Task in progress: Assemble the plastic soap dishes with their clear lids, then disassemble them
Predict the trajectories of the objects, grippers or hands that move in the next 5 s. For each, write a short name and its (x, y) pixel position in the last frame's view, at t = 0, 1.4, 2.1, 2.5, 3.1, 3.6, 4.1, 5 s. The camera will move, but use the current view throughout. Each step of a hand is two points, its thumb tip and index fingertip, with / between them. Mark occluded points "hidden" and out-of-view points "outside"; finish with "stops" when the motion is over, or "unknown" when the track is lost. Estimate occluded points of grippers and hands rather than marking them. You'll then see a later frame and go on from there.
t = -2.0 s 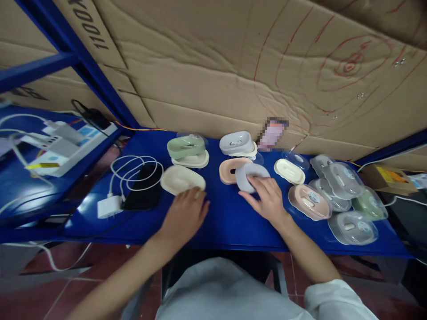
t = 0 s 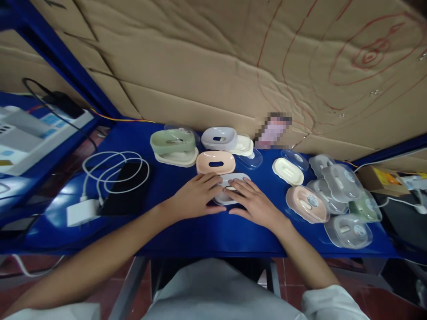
gray slotted soap dish insert: (232, 188) (232, 191) (235, 191) (233, 192) (233, 190) (232, 194) (152, 123) (163, 135)
clear plastic lid: (181, 132) (233, 186) (234, 187) (233, 188) (232, 187) (231, 192) (152, 119) (163, 132)
green slotted soap dish insert: (173, 142) (173, 142) (173, 142) (173, 142) (173, 142) (173, 142) (173, 142) (182, 158)
cream soap dish base: (177, 158) (177, 158) (177, 158) (177, 158) (177, 158) (177, 158) (177, 158) (189, 169)
left hand: (221, 201)/(222, 190) (231, 205)/(241, 184) (228, 206)/(241, 182) (227, 208)/(240, 187) (230, 209)/(241, 185) (228, 210)/(240, 186) (161, 139)/(155, 114) (184, 173)/(185, 162)
right hand: (229, 213)/(223, 191) (242, 199)/(237, 179) (244, 202)/(238, 179) (244, 202)/(243, 177) (243, 202)/(241, 175) (241, 208)/(238, 178) (242, 198)/(237, 177) (237, 191)/(232, 175)

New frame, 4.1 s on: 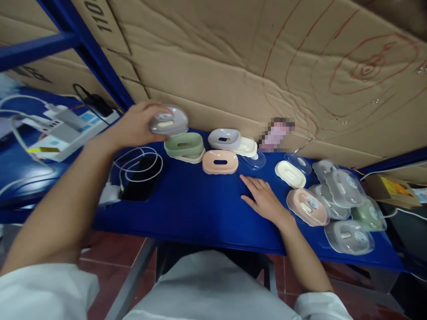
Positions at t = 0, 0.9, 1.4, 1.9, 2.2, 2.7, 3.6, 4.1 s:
peach slotted soap dish insert: (220, 162) (220, 162) (255, 175) (262, 179) stops
gray slotted soap dish insert: (168, 123) (176, 134) stops
clear plastic lid: (168, 119) (175, 131) stops
green slotted soap dish insert: (184, 145) (192, 153) (221, 174) (228, 186) stops
cream soap dish base: (190, 157) (197, 165) (225, 188) (227, 199) (227, 199) (227, 197) hidden hidden
clear plastic lid: (254, 160) (254, 160) (254, 160) (254, 160) (254, 160) (244, 168) (227, 183) (225, 186)
left hand: (175, 137)/(171, 115) (192, 168)/(193, 159) (216, 189)/(221, 182) (218, 201)/(222, 194) (218, 201)/(221, 195) (219, 199)/(221, 196) (219, 202)/(229, 174) (217, 203)/(225, 179)
right hand: (243, 196)/(240, 175) (239, 188)/(235, 173) (248, 187)/(248, 172) (230, 203)/(227, 192) (229, 203)/(225, 193) (239, 157)/(248, 138) (234, 202)/(236, 180) (234, 202)/(229, 185)

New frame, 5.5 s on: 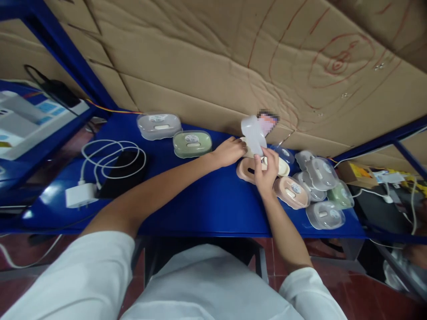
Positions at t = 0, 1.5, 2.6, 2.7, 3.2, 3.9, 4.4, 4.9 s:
peach slotted soap dish insert: (250, 171) (250, 171) (250, 171) (250, 171) (250, 171) (227, 186) (223, 166) (232, 174)
gray slotted soap dish insert: (254, 136) (217, 171) (207, 170) (208, 170) (205, 168) (205, 159) stops
clear plastic lid: hidden (243, 147) (209, 165) (208, 166) (206, 164) (207, 156) stops
cream soap dish base: (280, 166) (280, 166) (280, 166) (280, 166) (280, 166) (280, 166) (243, 169) (242, 168)
left hand: (241, 154)/(245, 153) (211, 184)/(221, 171) (202, 186)/(204, 151) (204, 186)/(203, 149) (205, 182)/(206, 150) (220, 202)/(232, 190) (213, 188)/(220, 176) (222, 192)/(228, 184)
right hand: (258, 156)/(259, 147) (222, 187)/(216, 178) (223, 173)/(221, 156) (216, 179)/(213, 162) (211, 181)/(203, 166) (252, 157)/(253, 148) (246, 160)/(241, 155) (262, 160)/(260, 151)

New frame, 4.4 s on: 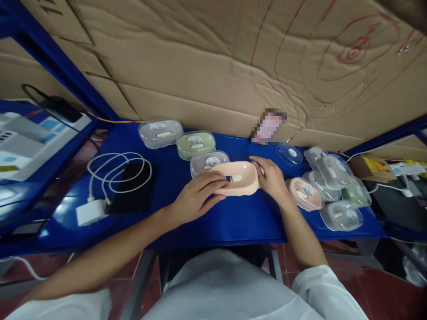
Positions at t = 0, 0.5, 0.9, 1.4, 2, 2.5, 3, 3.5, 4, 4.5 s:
peach slotted soap dish insert: (234, 179) (243, 184) (252, 181) (251, 176) (240, 183) (238, 186) (236, 185) (234, 186) (232, 185) (229, 186)
gray slotted soap dish insert: (209, 164) (209, 164) (209, 164) (209, 164) (209, 164) (209, 164) (209, 164) (215, 164) (233, 154) (233, 153)
clear plastic lid: (210, 162) (210, 162) (210, 162) (210, 162) (210, 162) (210, 162) (210, 162) (216, 160) (234, 150) (240, 147)
cream soap dish base: (251, 172) (251, 173) (253, 189) (247, 192) (239, 197) hidden hidden hidden hidden hidden
clear plastic lid: (290, 154) (290, 154) (284, 154) (276, 160) (276, 160) (276, 160) (256, 164) (236, 185) (233, 183) (231, 183)
left hand: (222, 197)/(229, 185) (232, 199)/(237, 191) (243, 190)/(247, 185) (242, 186)/(248, 181) (233, 196)/(238, 192) (229, 201)/(236, 195) (229, 199)/(234, 194) (212, 175)/(205, 173) (213, 172)/(221, 161) (224, 201)/(233, 173)
right hand: (254, 164)/(248, 158) (271, 162)/(267, 152) (273, 159)/(279, 153) (256, 166)/(250, 162) (249, 178)/(239, 170) (253, 182)/(250, 165) (253, 175)/(256, 160) (241, 202)/(234, 182) (237, 202)/(229, 187) (232, 204)/(225, 188)

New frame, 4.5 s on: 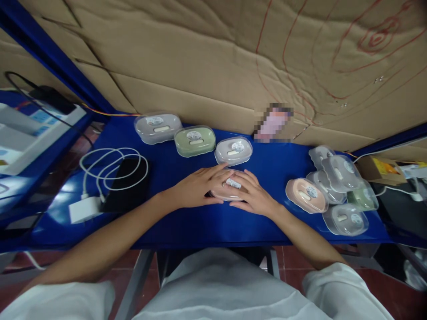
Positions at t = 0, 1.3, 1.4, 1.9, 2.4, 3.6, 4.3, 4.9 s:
peach slotted soap dish insert: (228, 187) (229, 200) stops
gray slotted soap dish insert: (158, 128) (158, 128) (158, 128) (158, 128) (158, 128) (218, 138) (218, 144) (216, 140)
clear plastic lid: (157, 124) (157, 124) (157, 124) (157, 124) (157, 124) (218, 134) (218, 139) (216, 132)
green slotted soap dish insert: (195, 141) (203, 151) (203, 151) (207, 148) (188, 134) stops
gray slotted soap dish insert: (234, 151) (238, 161) (238, 162) (243, 156) (250, 149) hidden (249, 140) (249, 140)
left hand: (223, 201)/(234, 172) (207, 161)/(209, 155) (207, 164)/(210, 158) (209, 159)/(213, 152) (187, 144)/(194, 129) (221, 155)/(208, 116) (220, 160)/(216, 127) (217, 156)/(210, 122)
right hand: (231, 205)/(224, 188) (246, 168)/(240, 162) (245, 172)/(239, 162) (248, 166)/(243, 159) (250, 163)/(243, 155) (227, 148)/(219, 129) (218, 150)/(213, 150) (220, 151)/(208, 146)

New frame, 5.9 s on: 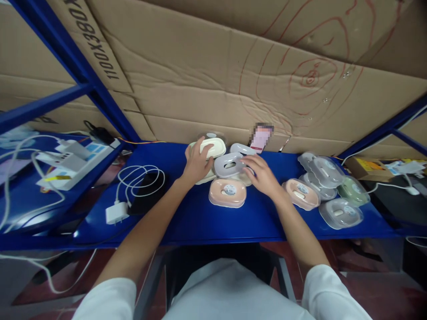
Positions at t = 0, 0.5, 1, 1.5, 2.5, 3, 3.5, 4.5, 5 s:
peach slotted soap dish insert: (228, 193) (228, 193) (237, 210) (248, 210) (253, 203) (251, 204) (267, 201) (265, 198) (260, 181)
cream soap dish base: hidden hidden (231, 225) (240, 225) (257, 217) (258, 218) hidden hidden hidden
clear plastic lid: (229, 190) (233, 191) (238, 187) (241, 188) (231, 186) stops
smartphone with pink screen: (261, 138) (261, 138) (261, 138) (261, 138) (262, 136) (265, 136) (181, 192) stops
left hand: (214, 157)/(214, 147) (238, 206)/(241, 191) (245, 195)/(248, 189) (244, 192)/(245, 191) (251, 217)/(257, 209) (252, 217)/(257, 211) (268, 217)/(274, 210) (243, 222)/(246, 214) (241, 225)/(245, 215)
right hand: (246, 171)/(238, 163) (261, 210)/(257, 189) (239, 231)/(232, 214) (250, 225)/(245, 213) (254, 136)/(277, 129) (257, 131)/(282, 120) (163, 191)/(178, 159) (275, 216)/(271, 207) (267, 193)/(270, 195)

